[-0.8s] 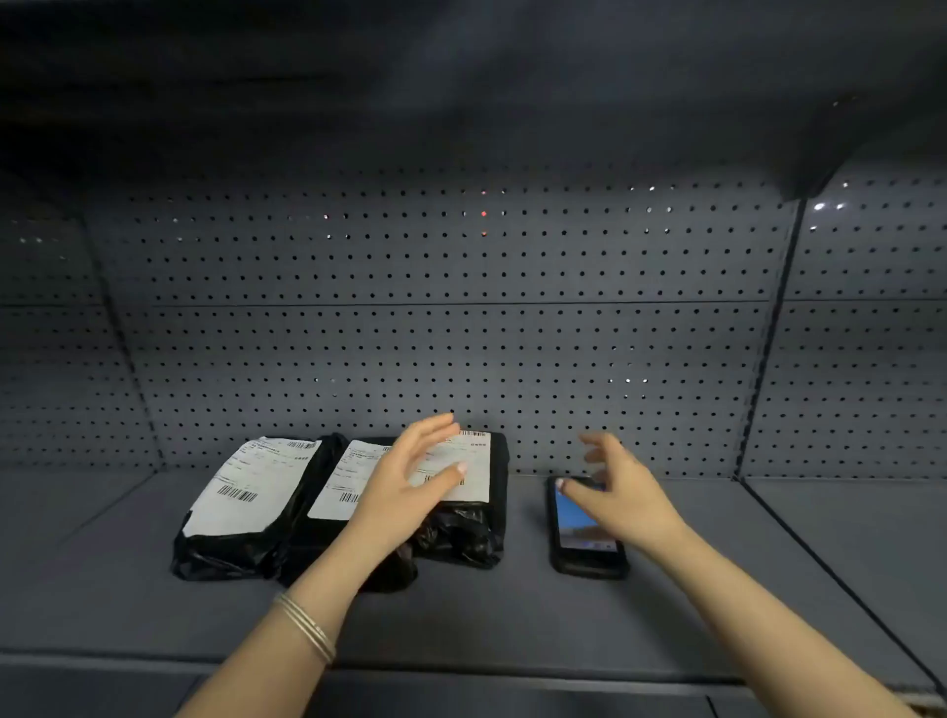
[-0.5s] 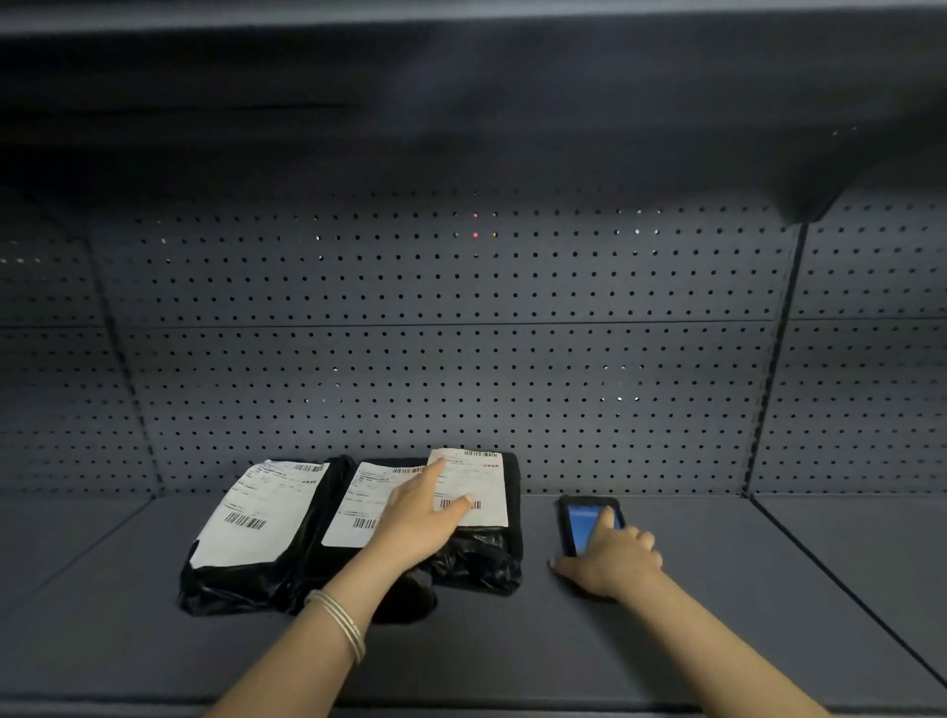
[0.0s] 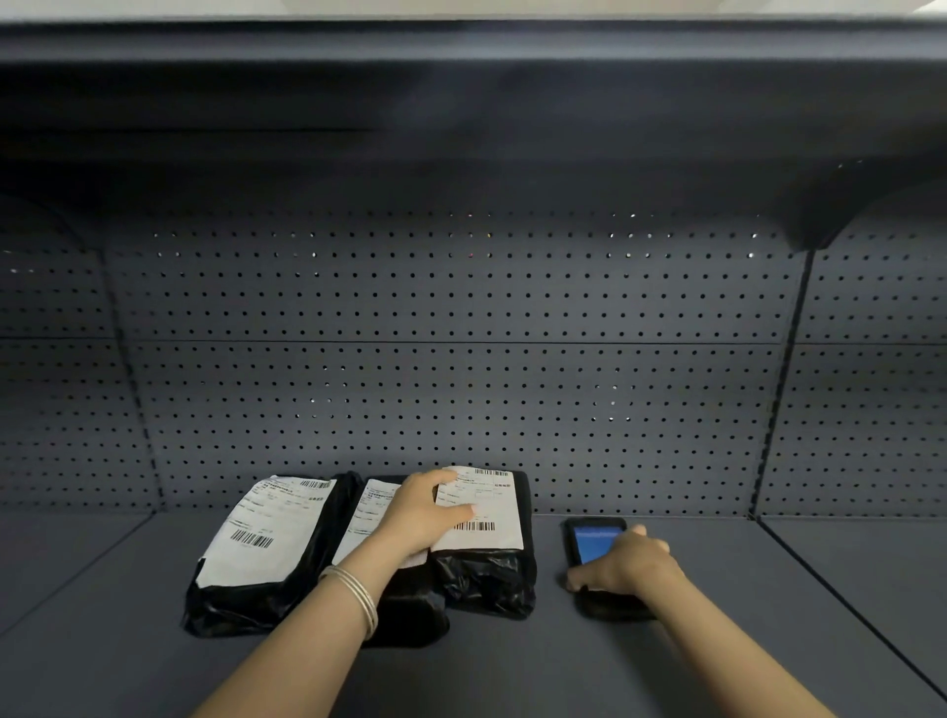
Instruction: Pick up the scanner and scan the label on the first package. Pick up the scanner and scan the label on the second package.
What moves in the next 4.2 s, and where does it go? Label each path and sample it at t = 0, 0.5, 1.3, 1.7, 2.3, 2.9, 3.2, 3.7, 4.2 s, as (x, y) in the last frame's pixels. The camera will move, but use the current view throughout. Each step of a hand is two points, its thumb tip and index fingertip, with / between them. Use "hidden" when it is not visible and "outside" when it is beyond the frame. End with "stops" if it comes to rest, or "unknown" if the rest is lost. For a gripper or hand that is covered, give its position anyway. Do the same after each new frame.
black handheld scanner with blue screen: (604, 563) (606, 513) (651, 532) (673, 537) (619, 528) (477, 496) (446, 503) (425, 497) (431, 501)
small black package with white label: (484, 539) (492, 499) (506, 512) (508, 512) (498, 521) (495, 572) stops
boxy black package with white label: (388, 563) (388, 563) (388, 563) (388, 563) (388, 563) (388, 563) (388, 563) (373, 538) (342, 508)
left hand: (475, 510)/(454, 474) (486, 500)/(468, 440) (486, 541)/(477, 463) (486, 544)/(478, 466) (473, 517)/(457, 457) (459, 482)/(465, 477) (381, 471)/(356, 484) (366, 449)/(355, 478) (343, 434)/(323, 457)
right hand: (566, 585)/(632, 549) (579, 545)/(629, 505) (619, 579)/(646, 510) (639, 585)/(666, 523) (585, 576)/(617, 516) (452, 539)/(511, 502) (415, 543)/(484, 508) (402, 538)/(464, 497) (406, 559)/(473, 491)

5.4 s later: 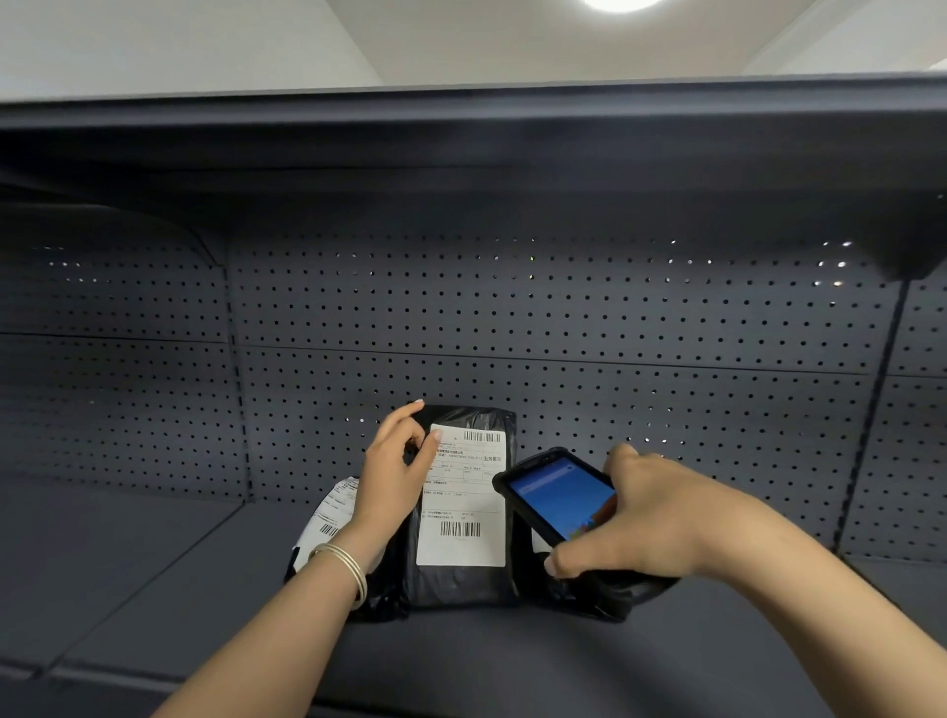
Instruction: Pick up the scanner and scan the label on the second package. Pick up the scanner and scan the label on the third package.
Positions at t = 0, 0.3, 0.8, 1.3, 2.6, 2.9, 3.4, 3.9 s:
black handheld scanner with blue screen: (574, 512) (567, 509) (550, 495) (453, 503) (430, 492) (450, 501) (460, 508) (459, 507)
boxy black package with white label: (462, 508) (468, 519) (484, 555) (485, 585) stops
soft black package with large white label: (329, 539) (329, 539) (329, 539) (329, 539) (360, 489) (352, 494) (355, 496) (364, 508)
left hand: (434, 435)/(419, 457) (439, 443)/(422, 469) (468, 482)/(446, 496) (363, 468)/(365, 463) (344, 455)/(332, 471) (337, 459)/(329, 478) stops
right hand: (541, 568)/(596, 500) (535, 562)/(590, 499) (519, 538)/(573, 491) (415, 548)/(474, 502) (383, 547)/(457, 485) (410, 565)/(477, 482) (426, 578)/(490, 503) (424, 570)/(486, 501)

